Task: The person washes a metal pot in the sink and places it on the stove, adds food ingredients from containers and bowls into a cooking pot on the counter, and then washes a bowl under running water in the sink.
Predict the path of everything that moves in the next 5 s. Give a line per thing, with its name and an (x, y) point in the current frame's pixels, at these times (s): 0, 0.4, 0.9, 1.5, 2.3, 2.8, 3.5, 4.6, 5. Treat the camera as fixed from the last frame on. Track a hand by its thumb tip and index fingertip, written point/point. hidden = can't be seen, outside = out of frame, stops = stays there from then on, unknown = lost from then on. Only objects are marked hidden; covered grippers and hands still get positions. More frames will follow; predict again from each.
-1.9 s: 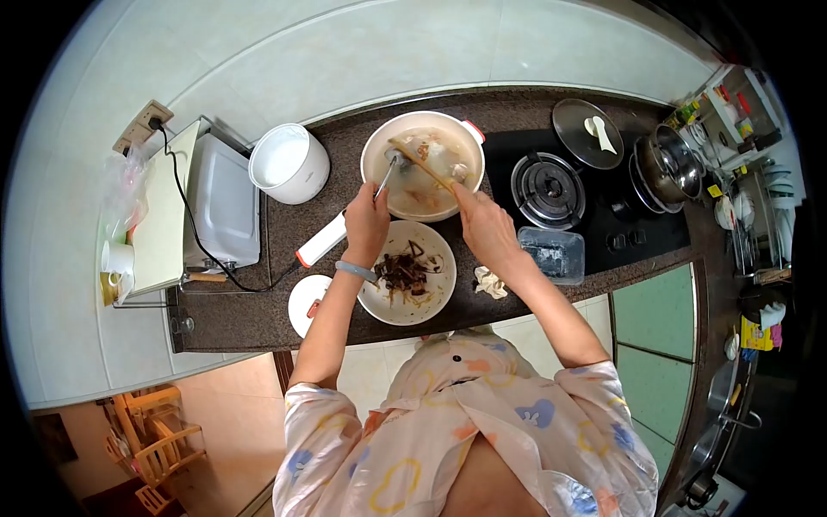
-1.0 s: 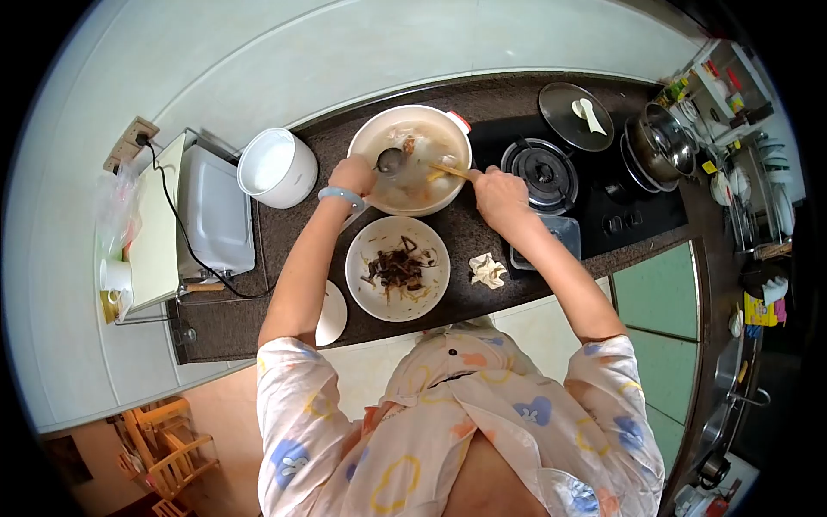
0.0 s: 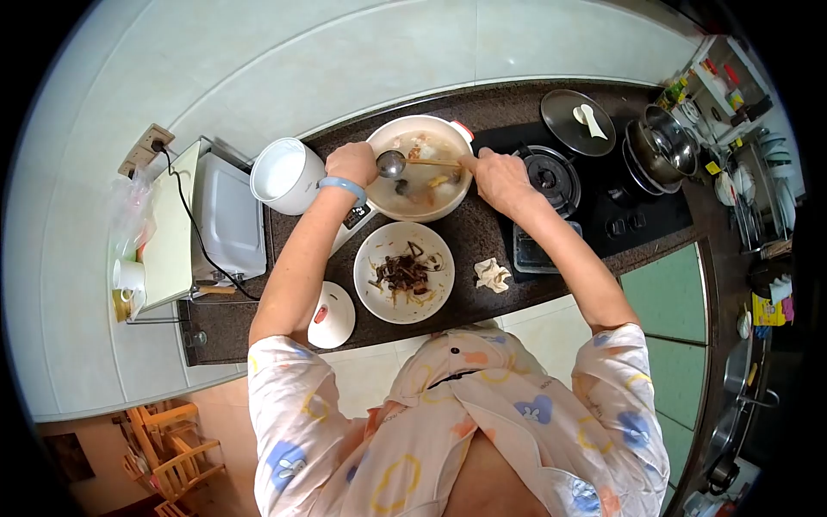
metal ladle: (389, 164) (390, 167) (391, 169) (394, 168) (399, 159) (389, 159) (489, 198) (482, 204) (482, 204)
pair of wooden chopsticks: (433, 162) (432, 174) (428, 161) (435, 166) (462, 151) (473, 169) (544, 171) (551, 243) (550, 244)
left hand: (366, 167)/(362, 163) (370, 169)/(363, 163) (369, 170)/(365, 167) (374, 168)/(370, 165) (377, 181)/(376, 179) (372, 181)/(367, 187) (492, 225)/(497, 230) (484, 235)/(471, 216) (373, 287)/(364, 279)
right hand: (480, 171)/(469, 164) (479, 177)/(461, 168) (478, 173)/(466, 163) (477, 174)/(463, 163) (509, 172)/(498, 158) (513, 176)/(506, 162) (573, 209)/(564, 206) (584, 248)/(585, 238) (586, 251)/(589, 244)

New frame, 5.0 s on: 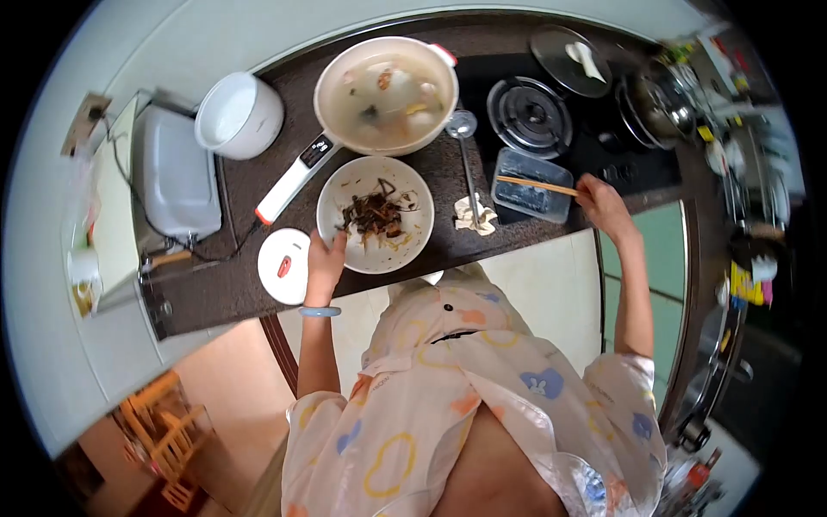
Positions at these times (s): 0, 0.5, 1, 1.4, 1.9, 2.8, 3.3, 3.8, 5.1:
white ceramic bowl: (375, 215) (379, 223) (592, 302) (635, 397) (631, 446) (626, 482) (628, 470) (630, 473) (634, 489)
clump of dark food scraps: (373, 215) (381, 219) (581, 288) (635, 383) (637, 428) (626, 478) (622, 493) (623, 483) hidden
left hand: (340, 233)/(329, 224) (344, 255)/(350, 234) (557, 304)/(566, 289) (629, 389)/(636, 379) (639, 434)/(640, 431) (632, 474)/(631, 472) (636, 462)/(634, 460) (637, 465)/(635, 463) (641, 480)/(640, 479)
right hand: (582, 197)/(585, 190) (573, 207)/(580, 187) (632, 333)/(647, 320) (628, 406)/(652, 391) (634, 431)/(644, 434) (632, 479)/(631, 479) (627, 493)/(625, 495) (619, 493)/(618, 494) (629, 486)/(631, 486)

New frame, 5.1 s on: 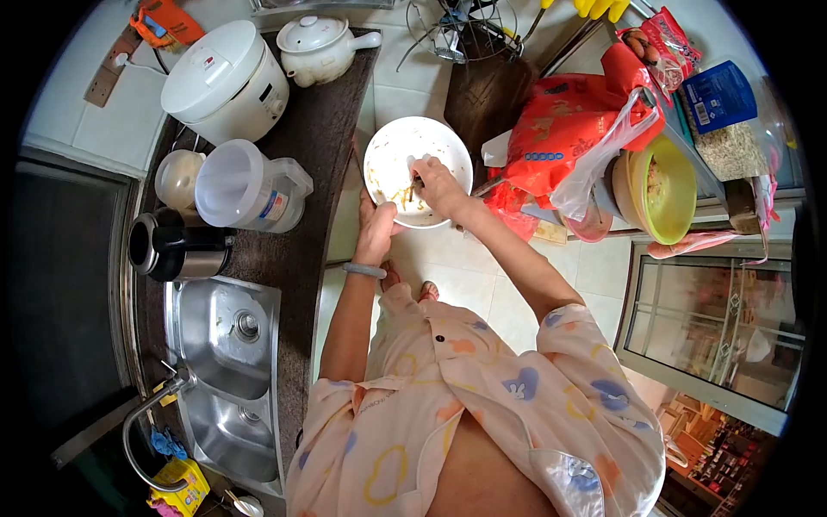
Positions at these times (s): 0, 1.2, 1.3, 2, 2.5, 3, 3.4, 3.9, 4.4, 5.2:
white ceramic bowl: (417, 172) (395, 180) (391, 182) (391, 233) (292, 431) (232, 480) (217, 475) (213, 472) (217, 470) outside
small dark food bits: (416, 184) (430, 128) (431, 117) hidden hidden hidden hidden hidden hidden hidden
metal faucet lever: (172, 370) (172, 370) (172, 370) (172, 370) (172, 370) (168, 365) (173, 355) (177, 355) (172, 377) (192, 477)
left hand: (394, 209)/(381, 181) (377, 211)/(369, 192) (375, 213)/(367, 195) (379, 273)/(365, 247) (325, 450)/(307, 433) (262, 499)/(255, 484) (246, 495)/(239, 478) (227, 496)/(224, 478) (233, 495)/(230, 476) outside
right hand: (421, 185)/(415, 174) (420, 136)/(424, 125) (419, 124)/(423, 113) (376, 179)/(383, 185) (255, 421)/(255, 412) (168, 377)/(177, 377) (159, 355)/(171, 359) (166, 350)/(179, 355) (169, 373)/(169, 363) outside

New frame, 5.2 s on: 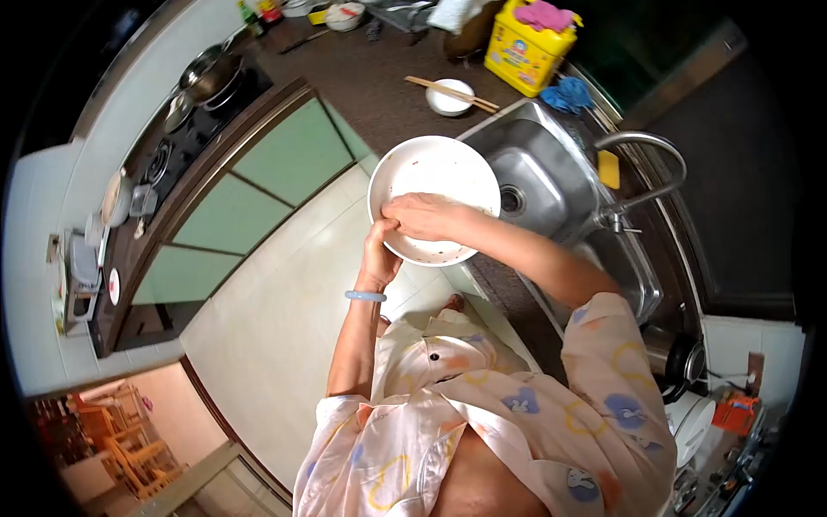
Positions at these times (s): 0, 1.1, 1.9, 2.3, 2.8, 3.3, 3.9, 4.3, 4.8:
white ceramic bowl: (434, 200) (180, 283) (139, 294) (115, 295) (96, 265) (85, 224) (85, 209) (83, 202) (90, 211)
left hand: (390, 218)/(402, 211) (170, 309)/(179, 301) (133, 316)/(142, 309) (108, 316)/(116, 308) (87, 283)/(96, 278) (77, 238)/(84, 236) (81, 215)/(78, 216) (86, 212)/(77, 204) (82, 225)/(89, 219)
right hand: (397, 218)/(398, 217) (201, 302)/(203, 302) (139, 280)/(138, 281) (118, 316)/(121, 315) (100, 261)/(98, 262) (86, 207)/(86, 209) (100, 190)/(103, 190) (99, 188)/(100, 189) (88, 189)/(86, 189)

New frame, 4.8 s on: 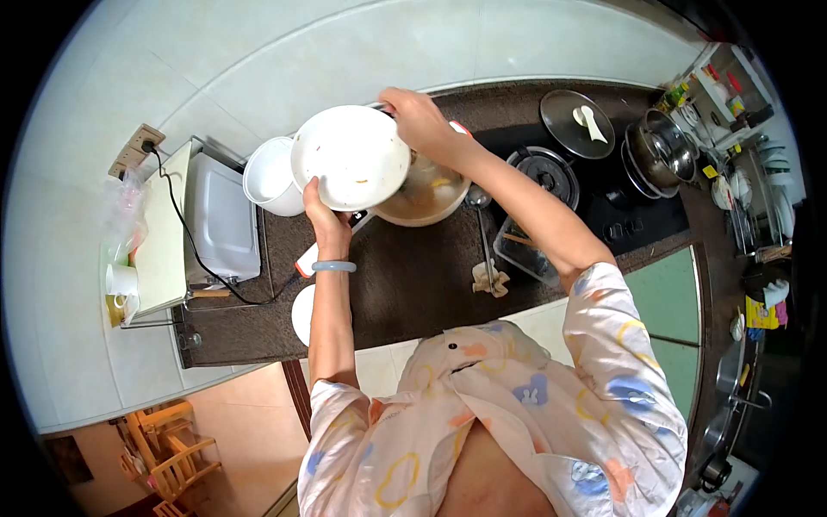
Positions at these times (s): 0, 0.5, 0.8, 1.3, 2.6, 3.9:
white ceramic bowl: (350, 158) (422, 166) (582, 242) (694, 393) (739, 387) (742, 378)
left hand: (312, 179)/(325, 169) (376, 181)/(395, 169) (543, 238)/(557, 223) (696, 378)/(692, 373) (742, 380)/(737, 379) (745, 372)/(740, 368)
right hand: (401, 110)/(387, 103) (433, 160)/(415, 152) (597, 243)/(594, 237) (689, 398)/(690, 392) (736, 414)/(731, 415) (727, 401)/(726, 403)

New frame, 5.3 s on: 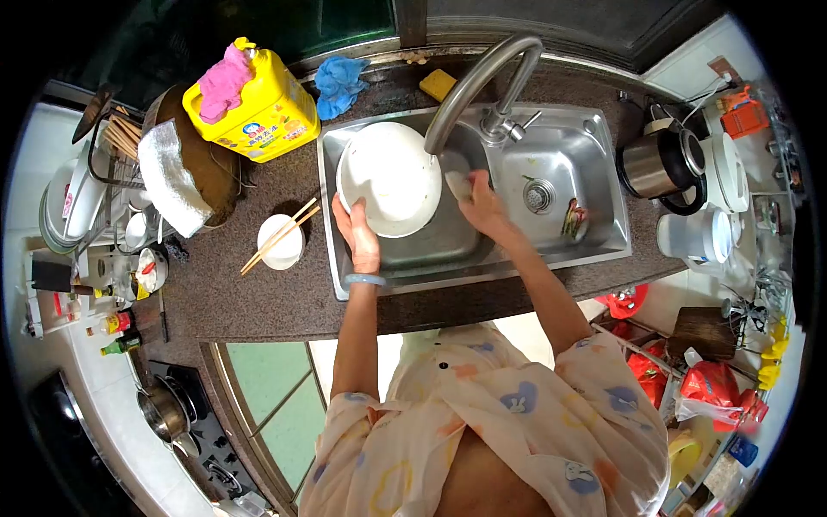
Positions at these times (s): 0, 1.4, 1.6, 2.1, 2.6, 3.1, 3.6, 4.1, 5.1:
white ceramic bowl: (389, 180) (415, 186) (419, 188) (422, 202) (420, 207) (414, 200) (419, 203) (423, 203) (410, 198)
small grayish dishcloth: (459, 186) (402, 226) (396, 229) (444, 179) (395, 246) (440, 192) (415, 183) (385, 210) (454, 209)
left hand: (359, 199)/(348, 186) (373, 196)/(375, 186) (376, 193)/(379, 185) (380, 194)/(384, 188) (373, 206)/(387, 201) (371, 207)/(380, 199) (377, 212)/(387, 205) (368, 208)/(391, 198) (386, 222)/(362, 208)
right hand: (463, 201)/(470, 175) (410, 260)/(390, 224) (398, 256)/(382, 224) (459, 195)/(443, 184) (402, 262)/(389, 257) (438, 202)/(436, 195) (411, 199)/(405, 188) (385, 231)/(379, 216) (445, 207)/(441, 205)

